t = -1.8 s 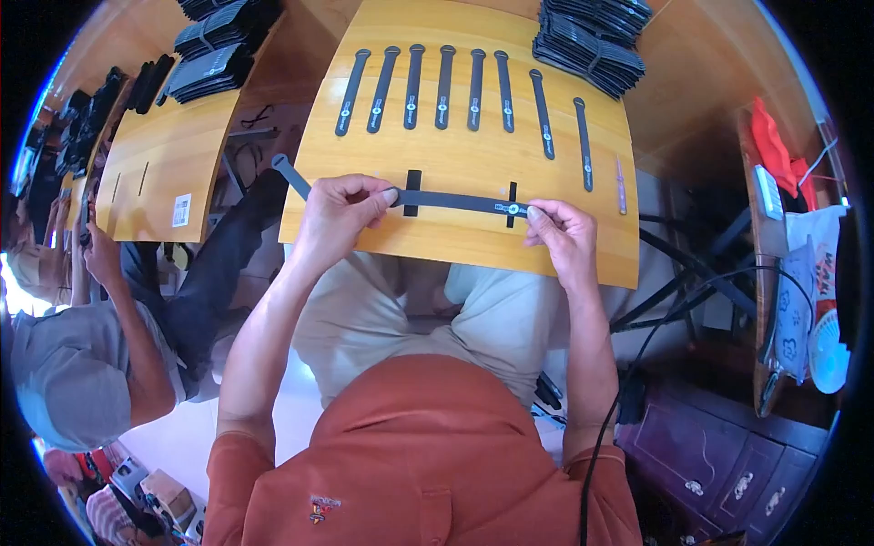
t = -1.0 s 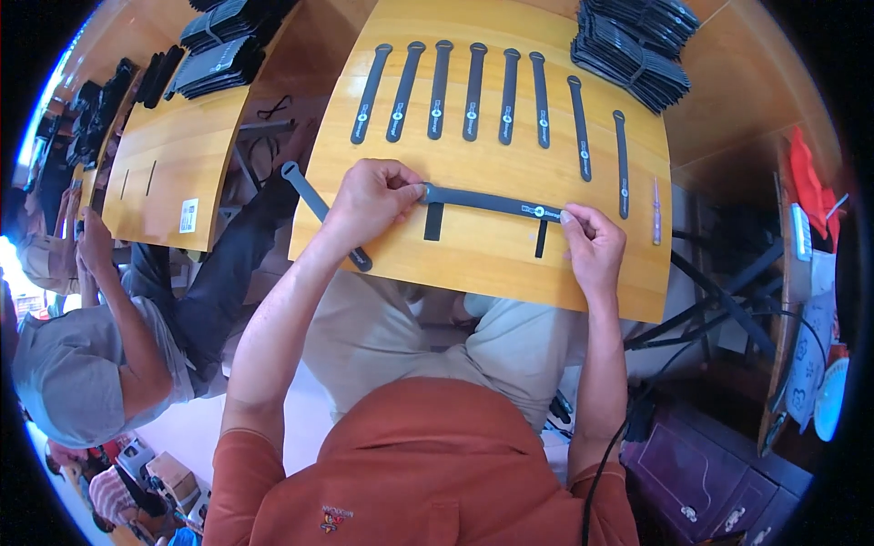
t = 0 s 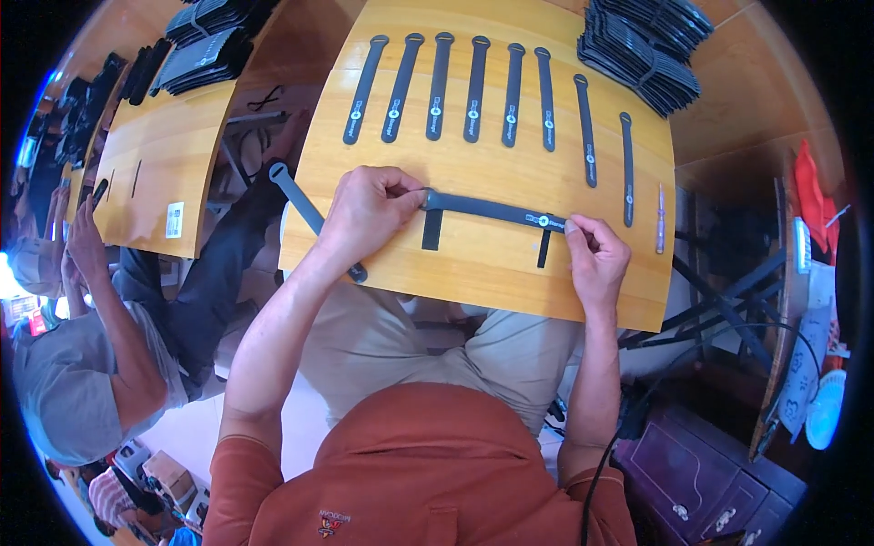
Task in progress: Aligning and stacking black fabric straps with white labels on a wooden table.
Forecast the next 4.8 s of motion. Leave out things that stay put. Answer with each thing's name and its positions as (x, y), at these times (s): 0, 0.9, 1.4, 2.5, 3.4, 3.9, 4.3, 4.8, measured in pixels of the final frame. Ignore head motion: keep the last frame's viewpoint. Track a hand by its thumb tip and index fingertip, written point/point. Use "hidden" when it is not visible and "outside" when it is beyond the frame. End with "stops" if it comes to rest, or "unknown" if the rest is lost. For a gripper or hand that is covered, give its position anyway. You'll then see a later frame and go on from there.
left hand: (418, 193)/(415, 193) (418, 197)/(416, 195) (418, 198)/(414, 195) (417, 194)/(411, 189) (435, 197)/(417, 189) (441, 198)/(416, 188) (436, 194)/(417, 186) (417, 194)/(416, 186)
right hand: (570, 226)/(570, 220) (568, 226)/(570, 220) (567, 225)/(569, 217) (565, 223)/(566, 217) (563, 219)/(565, 220) (447, 248)/(470, 204) (504, 250)/(532, 208) (511, 249)/(536, 209)

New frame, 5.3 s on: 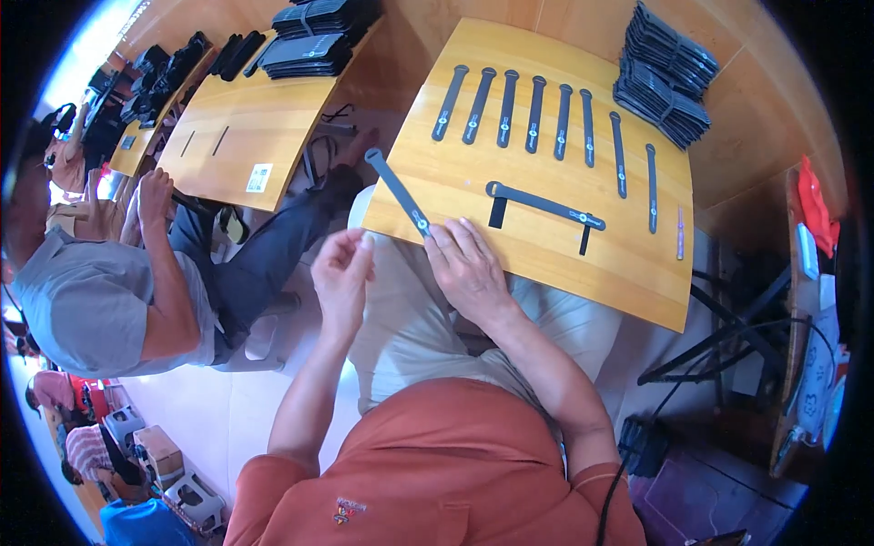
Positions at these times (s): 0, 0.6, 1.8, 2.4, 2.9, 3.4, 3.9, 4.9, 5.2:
black fabric strap with white label: (399, 194) (449, 267) (542, 209) stops
left hand: (369, 238)/(367, 232) (406, 244)/(418, 250) (483, 198)/(484, 196) (482, 199)/(481, 199) (479, 202)/(478, 202) stops
right hand: (440, 259)/(434, 237) (504, 306)/(511, 292) (605, 238)/(605, 231) (606, 239)/(606, 232) stops

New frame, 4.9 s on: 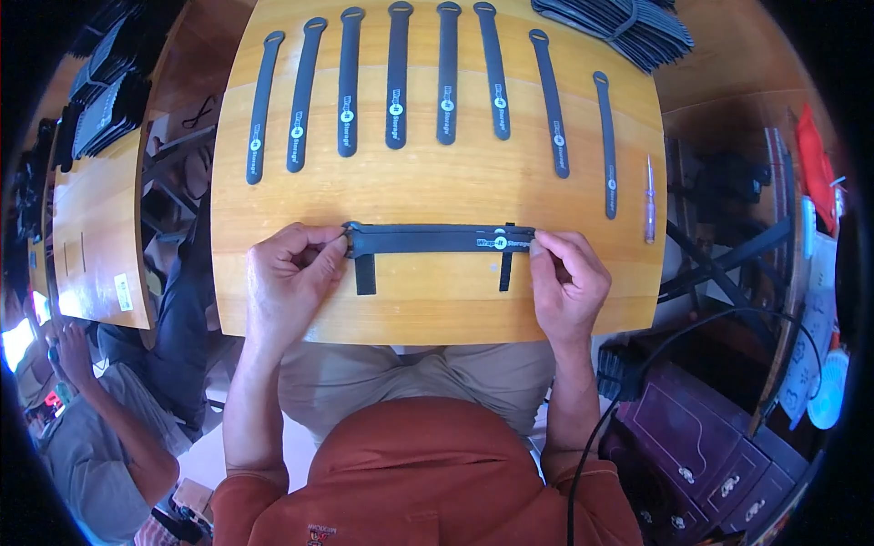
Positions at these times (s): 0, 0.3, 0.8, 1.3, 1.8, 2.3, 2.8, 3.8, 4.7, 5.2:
black fabric strap with white label: (437, 242) (438, 242) (438, 242) (441, 241) (439, 240) (437, 234) (467, 239) (438, 232) stops
black fabric strap with white label: (608, 143) (608, 143) (608, 143) (608, 143) (608, 143) (608, 143) (608, 143) (608, 143) (606, 157) (611, 264)
left hand: (342, 242)/(340, 240) (342, 243)/(341, 241) (341, 241)/(339, 240) (341, 242)/(341, 240) (340, 238)/(341, 235) (348, 233)/(348, 229) (350, 228)/(349, 224) (352, 264)/(351, 231) (349, 277)/(336, 229) (342, 276)/(327, 232)
right hand: (538, 246)/(538, 236) (540, 247)/(538, 235) (535, 246)/(535, 235) (535, 245)/(535, 236) (535, 242)/(536, 238) (538, 238)/(538, 231) (397, 276)/(381, 245) (448, 265)/(451, 231) (576, 238)/(599, 217) (567, 322)/(583, 312)

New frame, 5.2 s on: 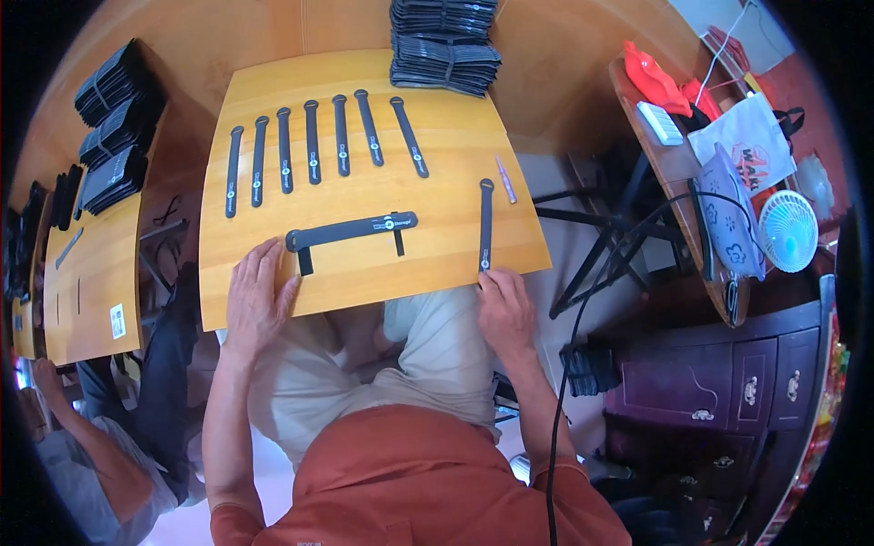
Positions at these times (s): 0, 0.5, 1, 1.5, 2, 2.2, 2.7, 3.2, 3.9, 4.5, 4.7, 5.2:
black fabric strap with white label: (486, 227) (441, 358) (368, 311) (362, 261) (357, 240) (356, 238) (355, 239) stops
left hand: (291, 279)/(279, 244) (443, 345)/(457, 338) (305, 291)/(321, 288) (299, 275)/(305, 274) (293, 258)/(296, 255) (294, 255)/(295, 254) (292, 253)/(294, 255) (291, 257)/(293, 258) stops
right hand: (478, 289)/(484, 274) (454, 399)/(455, 404) (439, 337)/(439, 329) (432, 251)/(434, 242) (427, 229)/(424, 219) (426, 226)/(425, 219) (426, 227)/(425, 221) (424, 226)/(424, 219) (424, 231)/(423, 225) stops

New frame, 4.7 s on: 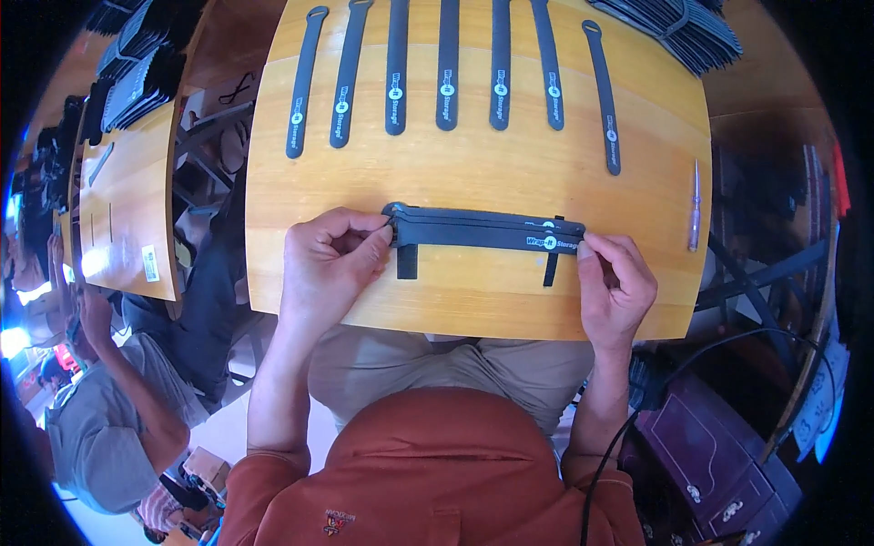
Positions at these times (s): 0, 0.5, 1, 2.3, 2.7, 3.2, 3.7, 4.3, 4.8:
black fabric strap with white label: (483, 238) (485, 238) (485, 238) (481, 235) (484, 233) (528, 230) (485, 229) stops
left hand: (386, 231)/(385, 228) (383, 230)/(383, 230) (382, 231)/(383, 230) (386, 226)/(385, 224) (388, 219)/(387, 216) (387, 213)/(385, 210) (392, 232)/(387, 207) unknown
right hand: (585, 247)/(586, 237) (583, 246)/(584, 239) (582, 250)/(584, 239) (580, 244)/(582, 234) (580, 244)/(582, 234) (428, 287)/(448, 225) (513, 280)/(546, 229) (532, 253)/(550, 219) (611, 160)/(617, 165)

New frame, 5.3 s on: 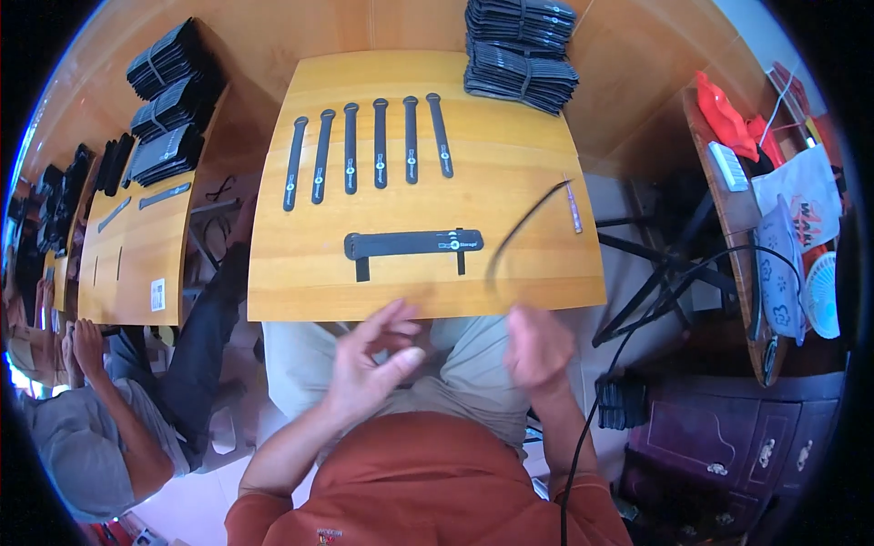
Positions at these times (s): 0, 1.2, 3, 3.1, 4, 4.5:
black fabric strap with white label: (508, 240) (413, 267) (413, 253) stops
left hand: (410, 345)/(401, 302) (354, 272)/(353, 271) (348, 265)/(349, 266) stops
right hand: (510, 317)/(511, 309) (484, 266)/(486, 257) (488, 253)/(487, 247) stops

